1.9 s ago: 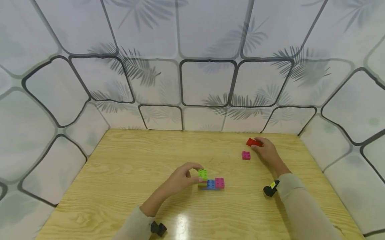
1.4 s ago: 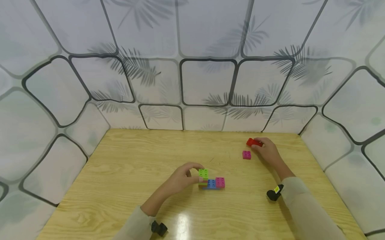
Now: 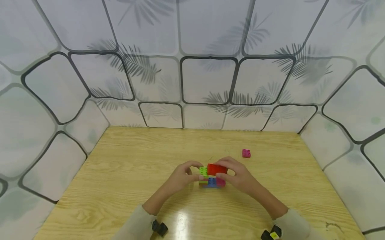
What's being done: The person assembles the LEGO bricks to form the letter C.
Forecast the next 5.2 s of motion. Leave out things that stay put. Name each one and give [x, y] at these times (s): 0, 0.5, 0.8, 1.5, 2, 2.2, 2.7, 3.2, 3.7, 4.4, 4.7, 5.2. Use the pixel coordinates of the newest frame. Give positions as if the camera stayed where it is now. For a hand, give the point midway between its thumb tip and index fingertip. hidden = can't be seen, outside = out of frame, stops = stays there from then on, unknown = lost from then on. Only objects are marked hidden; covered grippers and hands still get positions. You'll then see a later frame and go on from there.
right hand: [215, 170] [212, 171] [212, 171] [212, 171] [212, 170] [212, 170] [212, 171] [212, 171] [213, 171] [237, 153] [246, 150] [249, 149]

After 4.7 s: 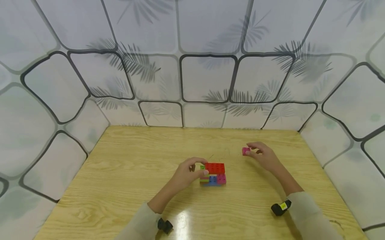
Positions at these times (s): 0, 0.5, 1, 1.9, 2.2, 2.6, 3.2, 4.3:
small pink LEGO brick: [246, 151] [246, 151] [246, 151] [233, 162] [227, 167] [224, 170] stops
right hand: [246, 148] [249, 148] [246, 150] [231, 162] [225, 167] [221, 170] stops

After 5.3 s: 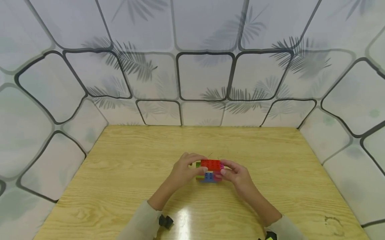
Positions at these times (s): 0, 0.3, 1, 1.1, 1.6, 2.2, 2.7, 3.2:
long red LEGO brick: [210, 165] [210, 165] [210, 165] [211, 165] [210, 166] [211, 165] [209, 160] [210, 153]
small pink LEGO brick: [221, 167] [222, 166] [222, 165] [222, 165] [222, 166] [222, 168] [219, 165] [219, 159]
left hand: [208, 164] [208, 164] [209, 165] [209, 165] [208, 165] [201, 168] [199, 163] [199, 157]
right hand: [220, 166] [220, 164] [218, 164] [218, 164] [221, 166] [224, 170] [221, 165] [220, 158]

